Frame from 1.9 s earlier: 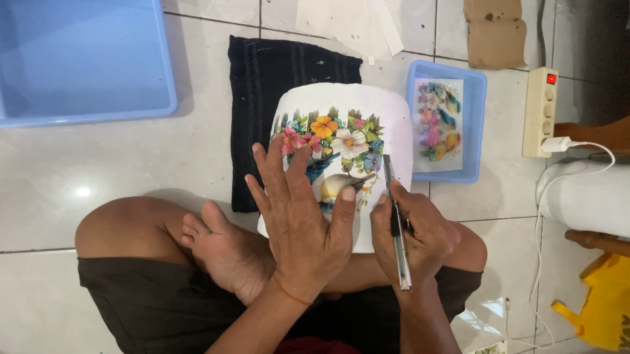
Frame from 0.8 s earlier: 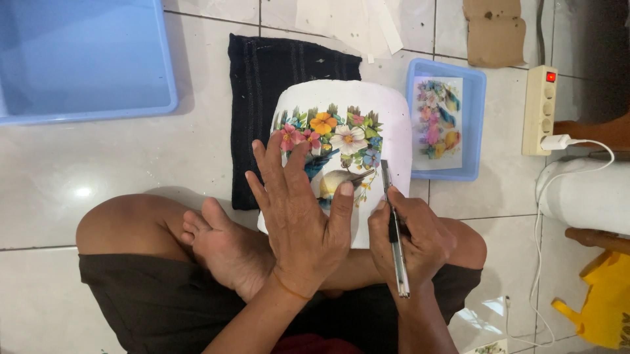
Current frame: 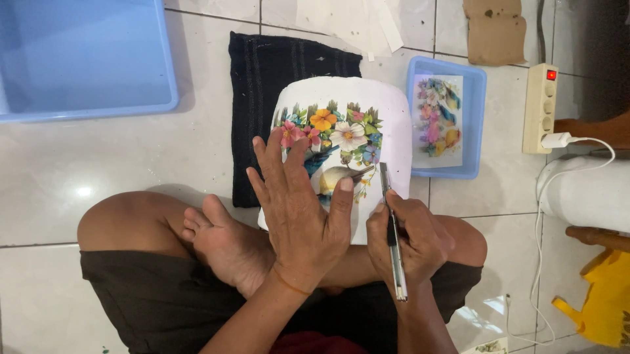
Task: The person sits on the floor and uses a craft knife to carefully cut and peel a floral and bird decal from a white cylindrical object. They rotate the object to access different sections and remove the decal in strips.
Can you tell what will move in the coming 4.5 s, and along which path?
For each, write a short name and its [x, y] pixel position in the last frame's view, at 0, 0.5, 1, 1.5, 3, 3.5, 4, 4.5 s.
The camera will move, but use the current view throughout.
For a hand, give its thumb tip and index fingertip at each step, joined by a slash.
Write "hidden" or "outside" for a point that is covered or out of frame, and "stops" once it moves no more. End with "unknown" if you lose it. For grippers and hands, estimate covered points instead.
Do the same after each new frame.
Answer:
metal craft knife: [393, 232] [475, 185] [453, 136] [448, 135] [450, 212] [429, 217] [426, 218] [424, 225]
right hand: [388, 200]/[390, 199] [449, 177]/[455, 165] [421, 140]/[422, 146] [411, 143]/[412, 147] [413, 180]/[419, 189] [405, 185]/[405, 181] [401, 188]/[405, 184] [401, 193]/[403, 190]

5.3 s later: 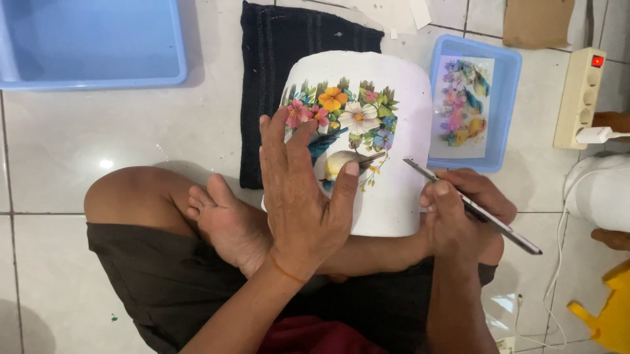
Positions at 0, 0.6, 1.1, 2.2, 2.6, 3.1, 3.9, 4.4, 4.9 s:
metal craft knife: [472, 206] [461, 198] [462, 193] [462, 190] [470, 188] [474, 170] [486, 188] [473, 201] [474, 191]
right hand: [435, 178]/[437, 177] [424, 176]/[426, 173] [421, 175]/[423, 171] [431, 160]/[429, 166] [441, 160]/[436, 165] [442, 147]/[439, 152] [456, 161]/[454, 170] [443, 175]/[442, 188] [442, 168]/[447, 181]

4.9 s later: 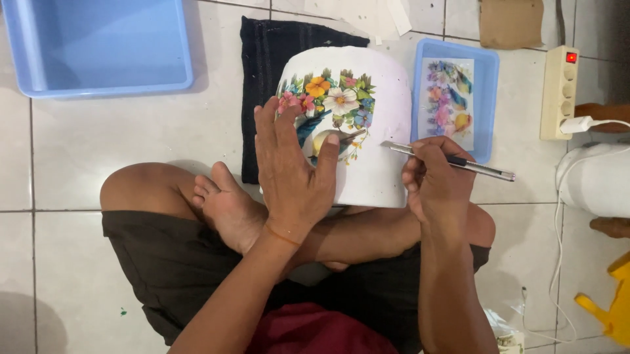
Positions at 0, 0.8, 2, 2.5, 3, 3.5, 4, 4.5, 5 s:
white pot with floral bird decal: [339, 127] [346, 124] [331, 148] [331, 148] [331, 148] [339, 133] [331, 134] stops
metal craft knife: [448, 161] [457, 186] [439, 178] [440, 178] [446, 180] [439, 161] [424, 156] stops
left hand: [331, 137]/[295, 105] [392, 149]/[400, 117] outside outside unknown
right hand: [419, 144]/[423, 154] [448, 174]/[452, 177] [425, 165]/[425, 169] [427, 163]/[424, 169] [433, 162]/[425, 164] [424, 152]/[424, 151] [411, 147]/[405, 145] stops

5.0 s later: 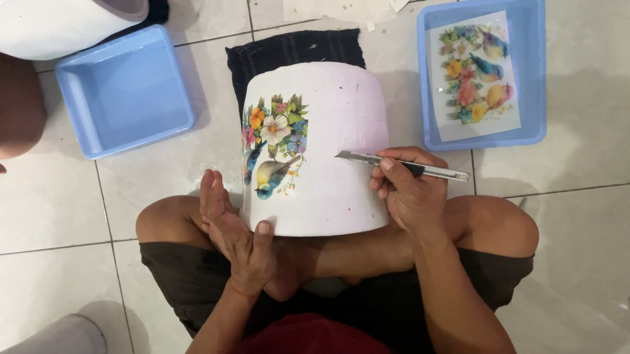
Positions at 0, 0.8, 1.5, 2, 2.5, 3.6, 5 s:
metal craft knife: [403, 165] [416, 165] [412, 195] [413, 184] [385, 183] [385, 178] [385, 178]
left hand: [264, 221]/[215, 182] [268, 222]/[216, 180] [265, 220]/[216, 182] [261, 220]/[212, 182] [365, 183]/[248, 119] [358, 170]/[252, 118] [356, 169]/[253, 117]
right hand: [384, 158]/[379, 156] [397, 162]/[400, 152] [393, 232]/[409, 160] [416, 199]/[430, 147] [374, 183]/[374, 164] [376, 176]/[373, 161] [378, 176]/[374, 159]

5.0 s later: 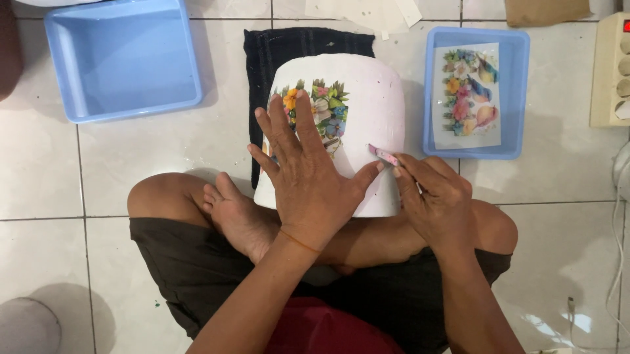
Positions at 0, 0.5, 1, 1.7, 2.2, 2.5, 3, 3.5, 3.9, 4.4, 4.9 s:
metal craft knife: [407, 170] [405, 169] [406, 170] [409, 172] [410, 160] [408, 157] [409, 158] [408, 159] [408, 160] [438, 170] [422, 120]
left hand: [382, 160]/[297, 97] [382, 159]/[299, 97] [382, 161]/[299, 97] [381, 161]/[300, 97] [383, 169]/[305, 95] [382, 170]/[306, 97] [382, 169]/[307, 97] [382, 169]/[307, 96] [384, 170]/[317, 96] [398, 206]/[379, 167] [375, 181]/[348, 148]
right hand: [400, 168]/[398, 153] [397, 168]/[397, 153] [399, 168]/[398, 154] [402, 168]/[398, 157] [391, 144]/[408, 173] [388, 140]/[408, 172] [390, 141]/[408, 172] [388, 143]/[407, 174] [389, 143]/[407, 174] [423, 149]/[434, 186] [407, 102]/[426, 141]

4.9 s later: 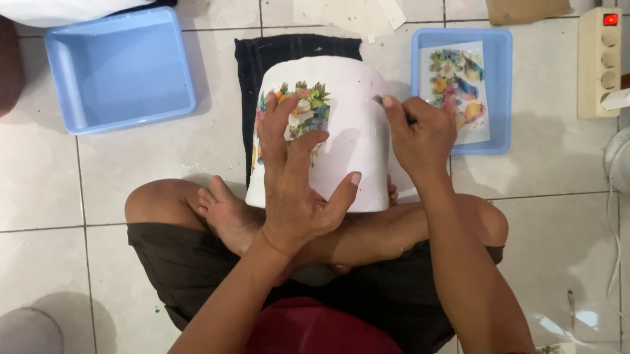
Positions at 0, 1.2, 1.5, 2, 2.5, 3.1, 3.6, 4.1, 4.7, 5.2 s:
metal craft knife: [407, 116] [393, 97] [394, 99] [392, 96] [392, 97] [394, 102] [398, 108] stops
left hand: [358, 173]/[331, 143] [342, 163]/[312, 122] stops
right hand: [391, 100]/[411, 136] [370, 80]/[398, 116] [371, 80]/[399, 116] [369, 79]/[398, 114] [370, 79]/[397, 114] [371, 84]/[399, 117] [376, 93]/[402, 126] [376, 92]/[401, 127] [378, 95]/[403, 129] [375, 94]/[398, 127]

